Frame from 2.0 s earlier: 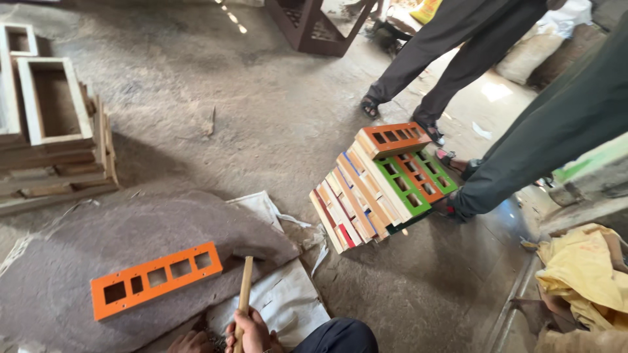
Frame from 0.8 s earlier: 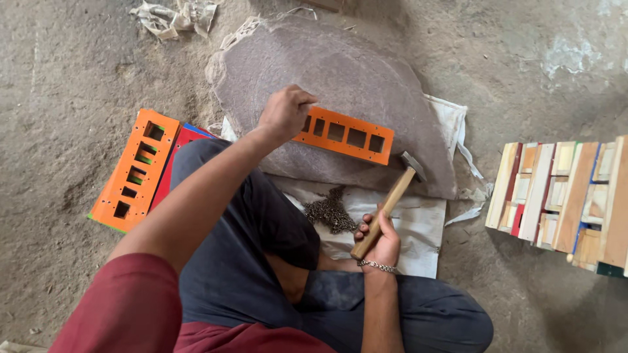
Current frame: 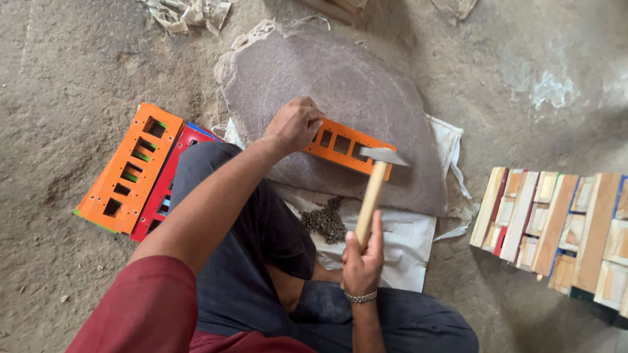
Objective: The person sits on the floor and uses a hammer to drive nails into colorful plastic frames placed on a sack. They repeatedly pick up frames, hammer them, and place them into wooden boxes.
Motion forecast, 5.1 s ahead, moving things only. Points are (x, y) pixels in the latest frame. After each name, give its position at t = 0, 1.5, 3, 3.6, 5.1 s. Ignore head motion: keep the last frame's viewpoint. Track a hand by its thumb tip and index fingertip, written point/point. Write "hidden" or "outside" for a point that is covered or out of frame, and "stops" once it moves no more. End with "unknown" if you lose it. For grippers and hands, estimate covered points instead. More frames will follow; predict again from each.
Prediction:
hammer with wooden handle: (372, 196) (341, 164) (385, 225) (374, 228) (360, 212)
wooden box with orange faceplate: (343, 147) (347, 149) (345, 145) (332, 153) (305, 141)
left hand: (318, 122)/(323, 119) (314, 120)/(317, 88) (323, 152)/(341, 116) (306, 184)/(320, 155) (314, 221)/(317, 222)
right hand: (352, 233)/(378, 210) (333, 200)/(352, 171) (362, 243)/(390, 226) (360, 233)/(384, 221) (344, 228)/(367, 211)

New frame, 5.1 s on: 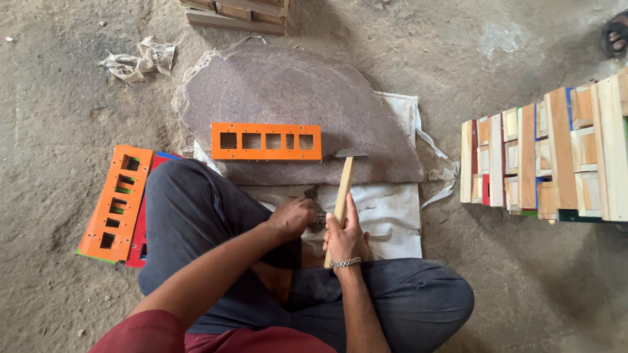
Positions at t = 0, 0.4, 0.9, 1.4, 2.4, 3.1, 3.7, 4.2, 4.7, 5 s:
hammer with wooden handle: (341, 198) (341, 199) (340, 205) (345, 184) (326, 166) (328, 163) (489, 208) (351, 157) (328, 166) (354, 196)
left hand: (306, 221)/(310, 221) (299, 165)/(302, 163) (298, 130)/(300, 127) (303, 135)/(305, 134) (303, 132)/(298, 110) (304, 133)/(297, 107) (294, 132)/(291, 105) (295, 132)/(293, 106) (295, 132)/(292, 107) (291, 122)/(288, 98)
right hand: (329, 216)/(350, 196) (328, 217)/(349, 197) (327, 220)/(347, 200) (330, 215)/(351, 192) (322, 200)/(333, 172) (324, 200)/(336, 174) (391, 205)/(446, 199) (335, 190)/(351, 169) (323, 198)/(334, 174) (341, 218)/(362, 194)

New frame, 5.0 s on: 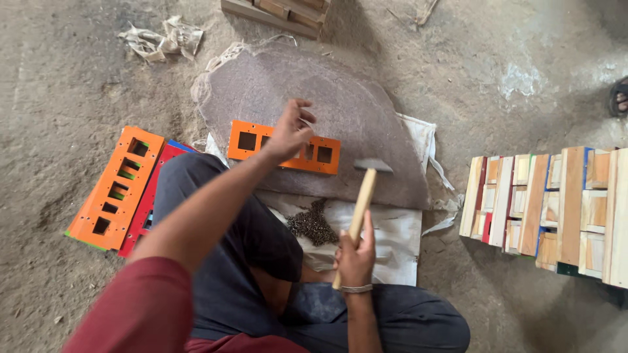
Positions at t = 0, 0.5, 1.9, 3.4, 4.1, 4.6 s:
hammer with wooden handle: (359, 214) (365, 221) (365, 220) (367, 222) (338, 194) (322, 171)
wooden box with orange faceplate: (285, 148) (301, 148) (322, 151) stops
left hand: (309, 129)/(309, 104) (258, 159)/(281, 109) (316, 219)/(311, 215) (287, 124)/(289, 121) (299, 132)/(302, 131) (297, 133)/(300, 112)
right hand: (343, 234)/(367, 212) (358, 222)/(371, 210) (357, 223)/(372, 211) (357, 225)/(375, 214) (324, 229)/(347, 206) (315, 207)/(331, 179)

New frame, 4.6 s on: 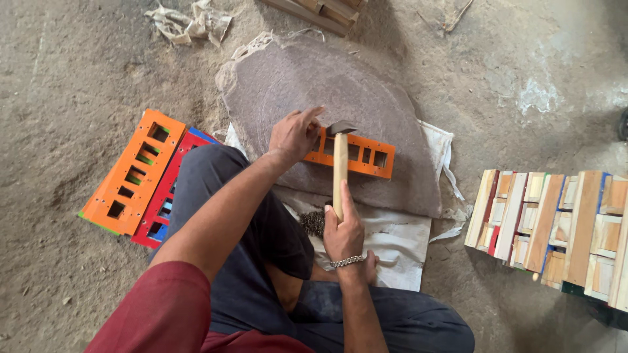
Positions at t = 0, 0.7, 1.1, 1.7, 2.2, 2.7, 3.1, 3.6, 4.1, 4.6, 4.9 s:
hammer with wooden handle: (339, 172) (337, 168) (496, 152) (365, 163) (360, 171) (389, 205) (357, 219) (357, 199) (351, 192) (338, 197) (344, 209)
wooden box with orange faceplate: (343, 151) (343, 151) (343, 151) (345, 152) (343, 151) (341, 151) (336, 159) (375, 148) outside outside outside
left hand: (316, 130)/(321, 109) (316, 130)/(315, 99) (305, 126)/(308, 100) (305, 123)/(305, 106) (304, 122)/(305, 106) (315, 136)/(316, 116) (312, 174)/(322, 143) (356, 166)/(353, 150) outside outside (475, 174)/(471, 167)
right hand: (330, 207)/(347, 180) (328, 205)/(344, 179) (395, 215)/(430, 198) (340, 198)/(361, 183) (337, 197)/(360, 180) (364, 228)/(394, 219) (345, 221)/(366, 215) (357, 196)/(372, 199) (358, 196)/(369, 200) (348, 197)/(358, 192) (339, 210)/(351, 202)

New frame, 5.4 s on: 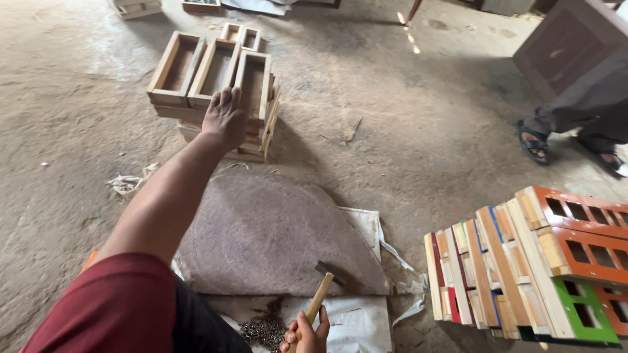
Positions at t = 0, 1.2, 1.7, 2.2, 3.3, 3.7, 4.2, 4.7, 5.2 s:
hammer with wooden handle: (315, 304) (282, 322) (264, 327) (196, 279) outside (108, 302) (261, 307) (262, 309) (285, 280)
open wooden box: (251, 88) (227, 247) (231, 241) (232, 241) (278, 246) (282, 243) (257, 246) stops
orange plastic faceplate: (90, 259) (90, 259) (90, 259) (90, 259) (90, 259) (90, 259) (90, 259) (67, 305) (120, 212)
left hand: (244, 125)/(251, 112) (246, 243)/(252, 229) (243, 249)/(255, 221) (246, 250)/(257, 220) (256, 258)/(252, 239) (261, 256)/(256, 240) (212, 228)/(197, 219) (117, 308)/(92, 302) (140, 239)/(111, 218)
right hand: (301, 312)/(321, 305) (315, 308)/(313, 312) (302, 320)/(311, 311) (294, 295)/(315, 270) (263, 313)/(282, 286) (269, 313)/(290, 281) (335, 284)/(347, 269) (323, 296)/(341, 282) (319, 302)/(338, 290)

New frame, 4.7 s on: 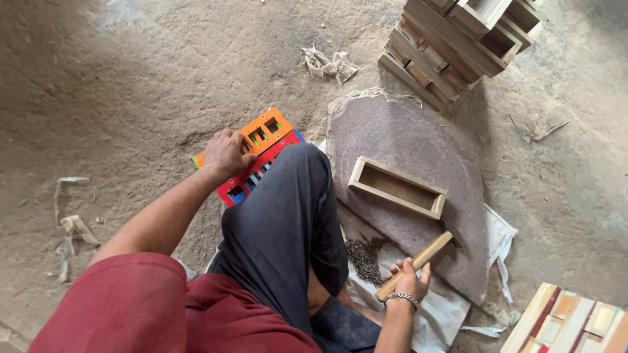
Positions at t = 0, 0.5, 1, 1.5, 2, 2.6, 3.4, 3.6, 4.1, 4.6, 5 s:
hammer with wooden handle: (420, 261) (457, 254) (461, 246) (457, 220) (457, 220) (457, 220) (457, 220) (457, 220) (457, 220) (457, 220) (453, 252)
open wooden box: (397, 188) (397, 188) (397, 188) (390, 195) (389, 196) (387, 194) (387, 193) (388, 192) (385, 194) (386, 193) (383, 188)
orange plastic faceplate: (247, 140) (332, 94) (401, 186) (391, 192) (389, 193) (388, 190) (388, 190) (389, 190) (386, 191) (388, 190) (385, 186)
left hand: (258, 158)/(243, 142) (311, 119)/(300, 87) (389, 204)/(403, 162) (365, 190)/(348, 156) (340, 190)/(368, 147) (341, 177)/(373, 149) (349, 189)/(356, 147) (343, 189)/(366, 139) (346, 178)/(364, 150) (346, 191)/(370, 138) (358, 246)/(368, 233)
right hand: (406, 259)/(425, 258) (399, 260)/(419, 262) (407, 256)/(433, 260) (399, 223)/(436, 219) (397, 238)/(442, 207) (403, 235)/(439, 197) (397, 232)/(443, 213) (406, 233)/(443, 196) (407, 236)/(431, 193) (408, 241)/(441, 204) (381, 280)/(423, 276)

